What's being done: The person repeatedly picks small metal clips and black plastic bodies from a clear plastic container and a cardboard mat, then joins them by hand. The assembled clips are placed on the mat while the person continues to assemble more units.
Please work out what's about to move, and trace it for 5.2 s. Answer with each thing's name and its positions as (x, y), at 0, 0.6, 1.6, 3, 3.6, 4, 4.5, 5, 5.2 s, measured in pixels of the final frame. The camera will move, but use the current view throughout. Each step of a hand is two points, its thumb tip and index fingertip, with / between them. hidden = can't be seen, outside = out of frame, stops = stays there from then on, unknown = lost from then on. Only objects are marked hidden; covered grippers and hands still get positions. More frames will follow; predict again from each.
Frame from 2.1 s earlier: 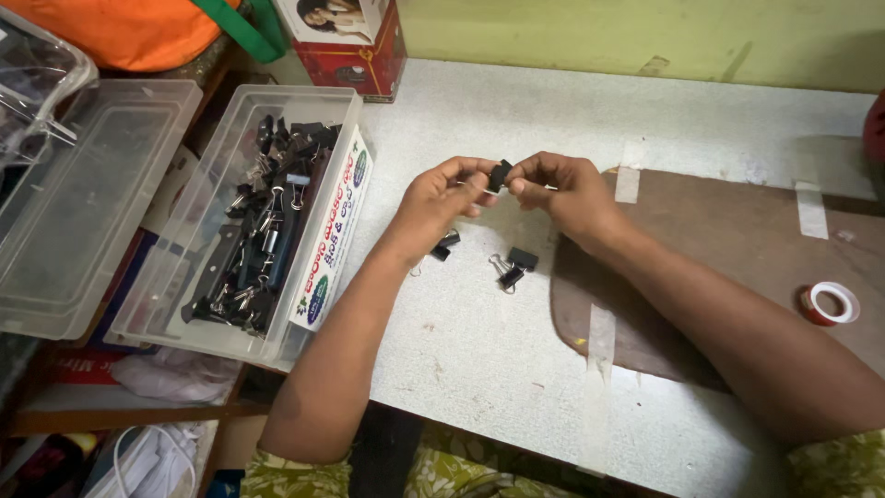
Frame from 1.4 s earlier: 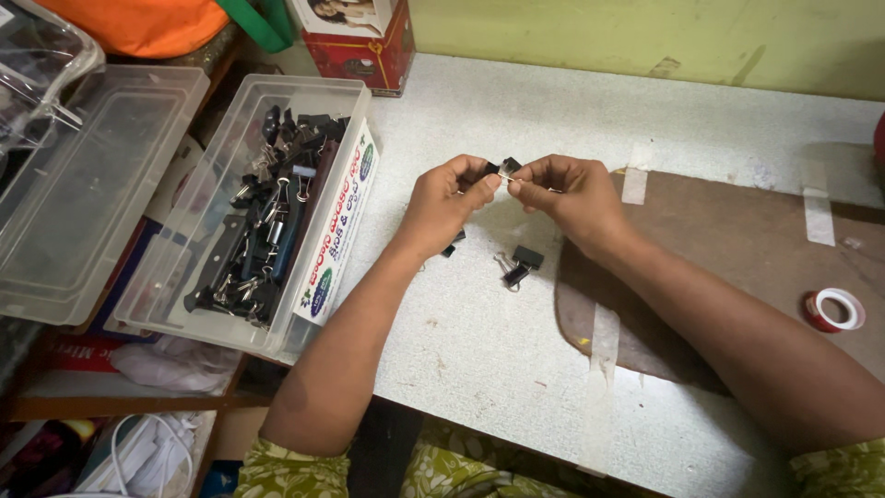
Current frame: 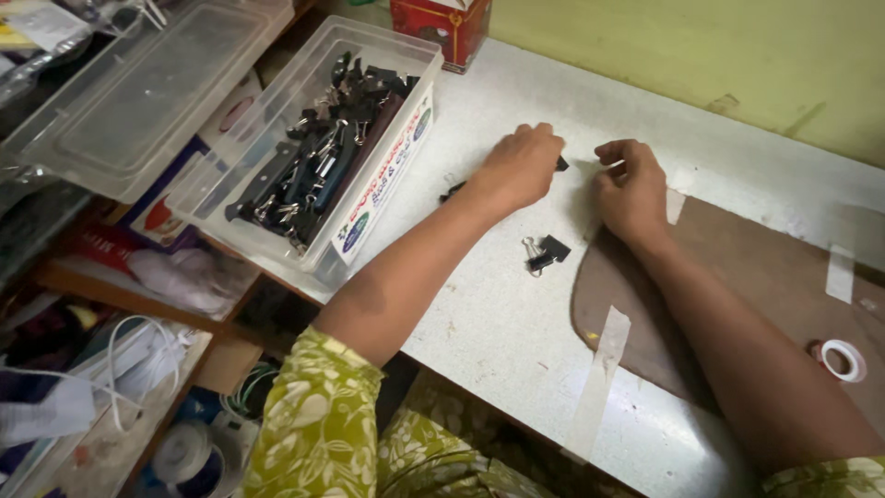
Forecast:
black binder clip: (559, 163) (498, 85) (575, 144) (549, 179) (549, 182) (548, 183) (545, 176) (542, 169) (535, 148)
left hand: (540, 162)/(551, 159) (511, 93)/(495, 76) (571, 139)/(584, 132) (558, 165)/(550, 173) (560, 169)/(551, 179) (560, 169)/(550, 176) (558, 170)/(544, 171) (555, 169)/(549, 170) (558, 151)/(556, 152)
right hand: (604, 176)/(604, 152) (523, 205)/(502, 174) (601, 151)/(595, 146) (564, 193)/(587, 175) (557, 196)/(569, 171) (555, 199)/(573, 174) (551, 198)/(567, 172) (557, 186)/(577, 159) (572, 164)/(588, 142)

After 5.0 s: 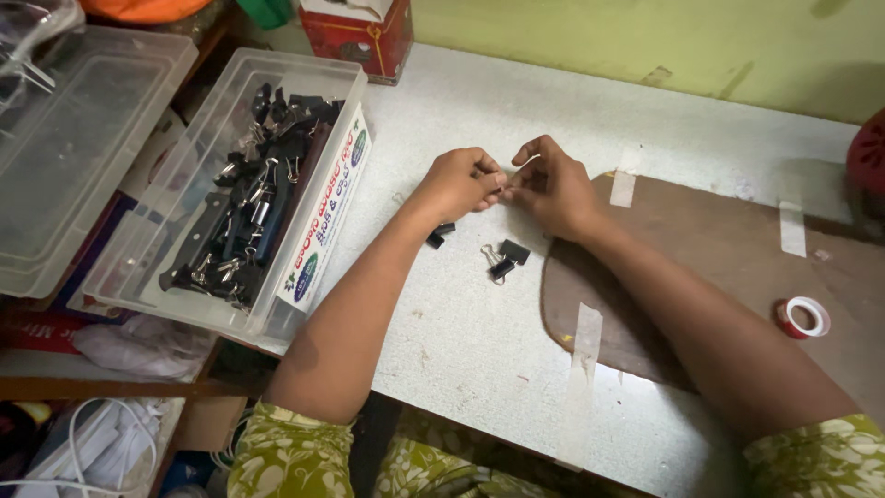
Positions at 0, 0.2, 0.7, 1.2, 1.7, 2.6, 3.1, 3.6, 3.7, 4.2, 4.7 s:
black binder clip: (489, 180) (478, 161) (486, 165) (508, 153) (505, 140) (511, 145) stops
silver wire clip handle: (524, 166) (530, 162) (520, 169) (519, 159) (517, 145) (521, 148) (522, 149) (530, 148) (531, 147) hidden hidden
left hand: (503, 177)/(498, 178) (502, 159)/(500, 160) (509, 168)/(506, 170) (511, 146)/(528, 136) (499, 132)/(520, 125) (507, 141)/(523, 129) (509, 143)/(522, 133) (511, 136)/(524, 132) stops
right hand: (508, 194)/(523, 164) (518, 170)/(530, 147) (520, 172)/(521, 154) (542, 148)/(542, 135) (524, 153)/(525, 140) (527, 153)/(532, 144) (526, 161)/(534, 155) (535, 152)/(540, 137) (535, 150)/(538, 136) (527, 160)/(531, 149) (527, 164)/(530, 151)

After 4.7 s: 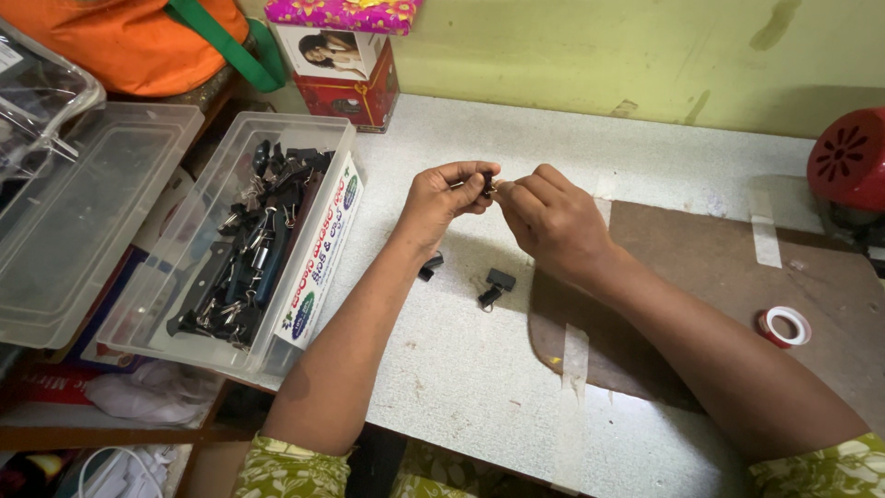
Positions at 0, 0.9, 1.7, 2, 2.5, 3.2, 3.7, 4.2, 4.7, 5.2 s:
black binder clip: (488, 184) (501, 183) (492, 187) (493, 197) (470, 176) hidden hidden hidden hidden hidden
black binder clip body: (501, 279) (501, 279) (501, 279) (501, 279) (501, 279) (501, 279) (497, 240) (491, 240) (493, 210) (491, 215)
black binder clip with wire handle: (488, 296) (488, 296) (488, 296) (488, 296) (488, 296) (488, 296) (469, 270) (468, 282) stops
left hand: (485, 176)/(496, 172) (496, 171)/(503, 173) (506, 196)/(497, 174) (497, 193)/(502, 177) (466, 177)/(468, 165) (385, 193)/(370, 147) (451, 259)/(449, 238) (469, 238)/(477, 229) (496, 219)/(487, 207) (494, 226)/(489, 205)
right hand: (502, 202)/(503, 190) (511, 194)/(516, 183) (502, 206)/(492, 187) (511, 200)/(501, 194) (499, 204)/(494, 191) (485, 283)/(472, 257) (494, 255)/(494, 241) (496, 241)/(496, 226) (486, 243)/(481, 223) (508, 206)/(510, 204)

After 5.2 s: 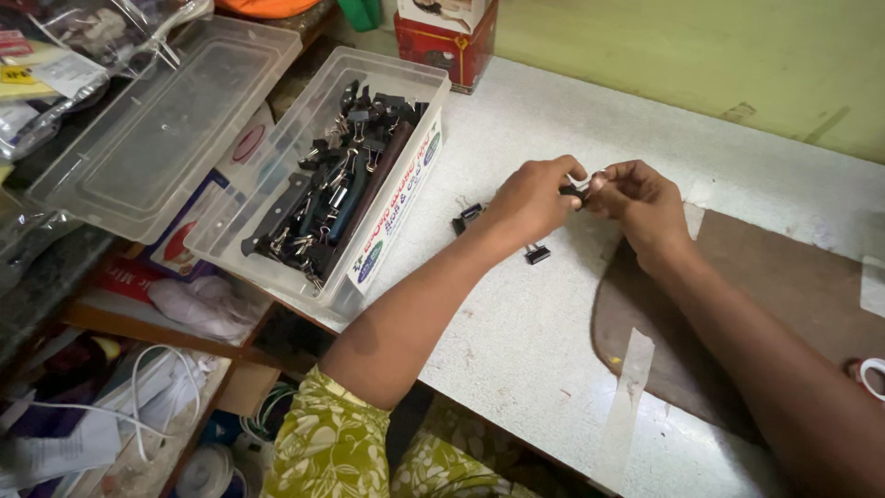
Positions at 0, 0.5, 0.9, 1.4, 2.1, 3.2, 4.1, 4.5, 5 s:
black binder clip body: (573, 191) (556, 178) (552, 174) (559, 167) (572, 177) (565, 196) (563, 212) (561, 214) (568, 223)
left hand: (578, 201)/(578, 178) (559, 186)/(569, 179) (554, 186)/(572, 177) (559, 177)/(570, 164) (578, 193)/(590, 163) (578, 189)/(577, 179) (567, 204)/(577, 197) (569, 201)/(577, 199) (586, 197)/(596, 198)
right hand: (598, 183)/(599, 182) (565, 210)/(572, 194) (566, 218)/(567, 192) (586, 197)/(577, 181) (578, 201)/(585, 180) (593, 206)/(595, 181) (600, 226)/(589, 203) (593, 220)/(589, 200) (604, 221)/(605, 207)

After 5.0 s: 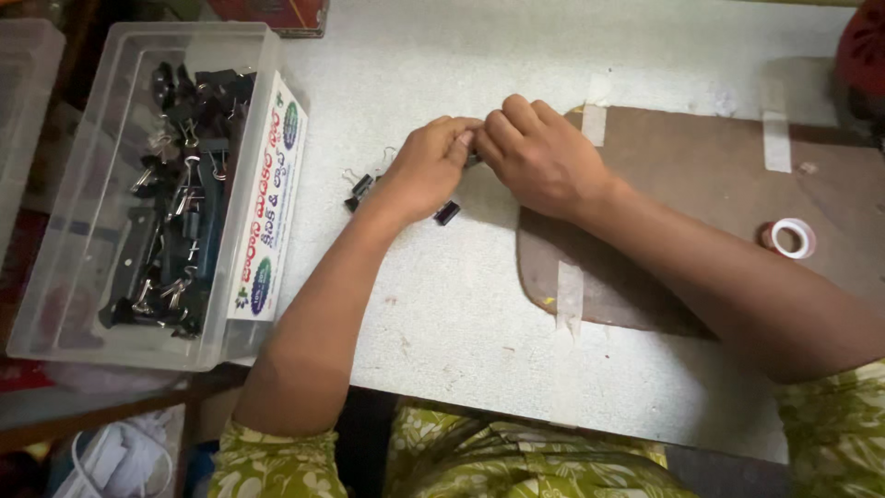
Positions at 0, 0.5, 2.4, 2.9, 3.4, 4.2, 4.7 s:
black binder clip body: (473, 155) (552, 174) (610, 186) stops
black binder clip with wire handle: (447, 213) (447, 213) (447, 213) (506, 191) (573, 167) (710, 204) hidden
small black binder clip: (351, 203) (351, 203) (351, 203) (351, 203) (351, 203) (351, 203) (676, 203)
left hand: (471, 129)/(484, 125) (546, 161)/(543, 136) unknown
right hand: (497, 152)/(494, 135) (589, 200)/(584, 186) (476, 254)/(468, 176) (421, 228)/(409, 223) (563, 166)/(551, 160) (711, 200)/(691, 182) (706, 219)/(703, 177)

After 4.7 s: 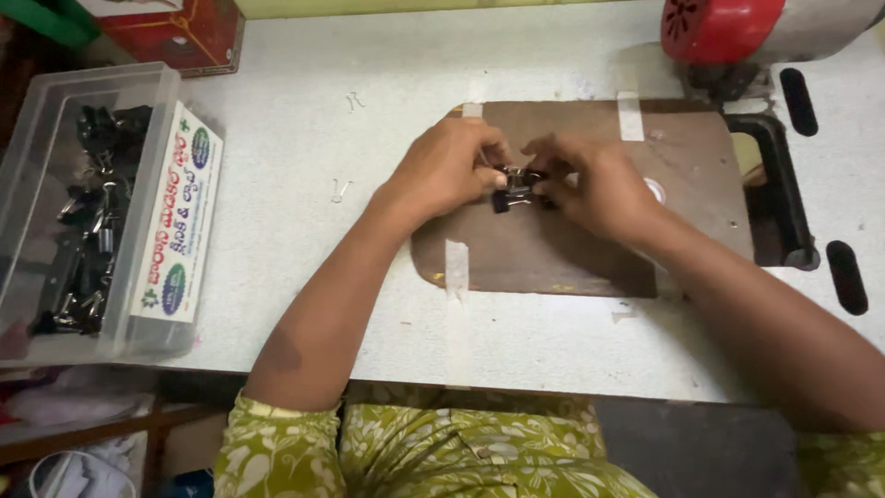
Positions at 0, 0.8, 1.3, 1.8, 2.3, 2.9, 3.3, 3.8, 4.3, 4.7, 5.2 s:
small black binder clip: hidden hidden (535, 159) (534, 178) (533, 198) stops
small black binder clip: (519, 178) (541, 174) (529, 172) (517, 170) (506, 168) (490, 156) (496, 159) (494, 170) stops
left hand: (499, 184)/(501, 162) (536, 169)/(542, 159) (402, 181)/(401, 157) (390, 163)/(399, 155) (499, 160)/(502, 158) (499, 162)/(503, 119) (500, 161)/(505, 122) (503, 176)/(510, 134) (489, 179)/(510, 138) stops
right hand: (542, 189)/(530, 152) (550, 176)/(551, 151) (535, 180)/(537, 165) (503, 167)/(504, 137) (514, 163)/(518, 144) (535, 134)/(539, 131) (539, 139)/(538, 116) (523, 160)/(523, 149) (514, 163)/(517, 156) stops

